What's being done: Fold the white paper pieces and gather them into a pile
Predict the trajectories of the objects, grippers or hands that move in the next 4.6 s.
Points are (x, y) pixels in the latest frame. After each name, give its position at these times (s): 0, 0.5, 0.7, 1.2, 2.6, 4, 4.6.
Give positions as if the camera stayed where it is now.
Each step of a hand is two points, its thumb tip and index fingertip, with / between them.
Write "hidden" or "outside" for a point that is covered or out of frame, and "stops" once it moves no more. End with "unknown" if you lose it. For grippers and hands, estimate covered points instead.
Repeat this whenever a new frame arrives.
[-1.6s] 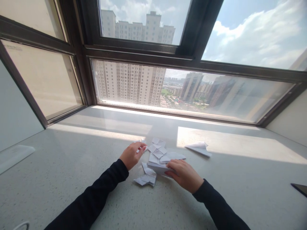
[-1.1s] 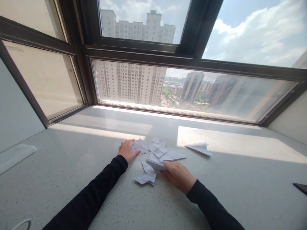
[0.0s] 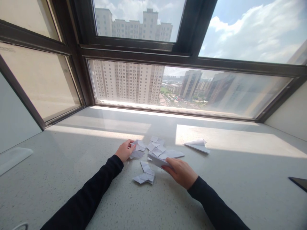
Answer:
long folded white paper boat: (159, 160) (169, 155) (164, 164) (168, 148) (159, 164) (202, 159) (202, 159)
long folded white paper boat: (172, 154) (172, 154) (162, 158) (153, 150) (158, 162) hidden hidden
left hand: (136, 146)/(136, 145) (138, 148)/(139, 142) (149, 154)/(152, 151) (151, 150)/(151, 149) (157, 168)/(152, 165) (137, 150)/(132, 148) (136, 143)/(135, 139)
right hand: (165, 165)/(167, 168) (172, 160)/(173, 160) (167, 166)/(169, 169) (169, 153)/(166, 154) (162, 168)/(164, 168) (156, 154)/(157, 148) (158, 152)/(157, 149)

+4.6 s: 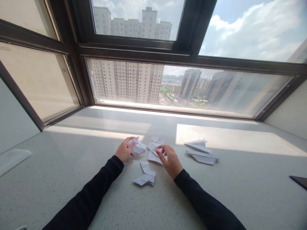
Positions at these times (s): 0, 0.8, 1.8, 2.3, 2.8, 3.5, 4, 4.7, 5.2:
white paper butterfly: (137, 146) (145, 150) (137, 140) (152, 150) (151, 150) (149, 159) (202, 178) (207, 169) (208, 168)
white paper butterfly: (158, 150) (158, 144) (137, 140) hidden hidden hidden hidden hidden hidden
white paper butterfly: (146, 176) (146, 176) (148, 176) (158, 151) (158, 153) (154, 160) hidden hidden hidden
left hand: (136, 143)/(135, 139) (147, 150)/(146, 143) (138, 142)/(137, 139) (154, 159)/(155, 149) (154, 155)/(155, 149) (149, 155)/(148, 149) (148, 149)/(150, 150) (147, 151)/(149, 150) (147, 153)/(147, 150)
right hand: (158, 152)/(158, 149) (160, 150)/(163, 142) (147, 170)/(152, 165) (156, 154)/(160, 148) (155, 155)/(162, 148) (149, 165)/(150, 165) (205, 181)/(207, 182) (209, 167)/(215, 161) (161, 153)/(164, 151)

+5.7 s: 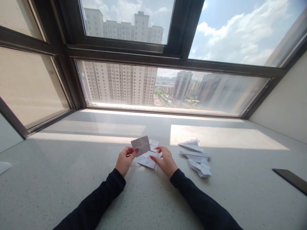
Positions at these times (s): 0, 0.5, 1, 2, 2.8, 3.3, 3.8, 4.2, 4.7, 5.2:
folded white paper square: (141, 146) (135, 147) (148, 154) (140, 151) hidden hidden hidden hidden hidden hidden
folded white paper square: (148, 161) (153, 158) (151, 160) (153, 151) (148, 155) (145, 154) (165, 186) (218, 196) (219, 196) (221, 196)
folded white paper square: (153, 145) (153, 145) (153, 145) (142, 156) hidden hidden hidden hidden hidden hidden
left hand: (139, 151)/(137, 150) (135, 151)/(128, 143) (148, 160)/(146, 149) (140, 155)/(132, 140) (145, 157)/(144, 149) (143, 155)/(141, 147) (146, 158)/(146, 154) (143, 156)/(142, 153) (142, 155)/(142, 154) (142, 153)/(138, 158)
right hand: (150, 158)/(154, 152) (155, 153)/(159, 147) (152, 155)/(154, 147) (158, 147)/(158, 147) (152, 152)/(155, 156) (150, 155)/(150, 155) (167, 179)/(169, 181) (218, 191)/(224, 194) (179, 165)/(178, 165) (142, 169)/(144, 172)

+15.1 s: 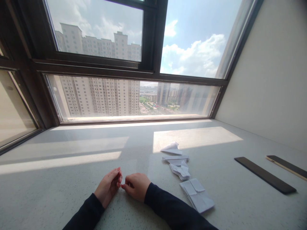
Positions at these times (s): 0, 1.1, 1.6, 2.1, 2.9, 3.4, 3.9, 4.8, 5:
left hand: (123, 171)/(121, 175) (123, 170)/(121, 174) (123, 171)/(121, 174) (122, 170)/(121, 173) (123, 171)/(121, 174) (124, 172)/(122, 175) (124, 171)/(122, 175) (212, 208)/(203, 182) (205, 194)/(195, 175)
right hand: (123, 188)/(127, 189) (123, 188)/(127, 189) (123, 188)/(127, 189) (123, 188)/(127, 189) (123, 189)/(127, 189) (123, 189)/(127, 189) (123, 188)/(127, 189) (172, 153)/(168, 147) (175, 157)/(171, 151)

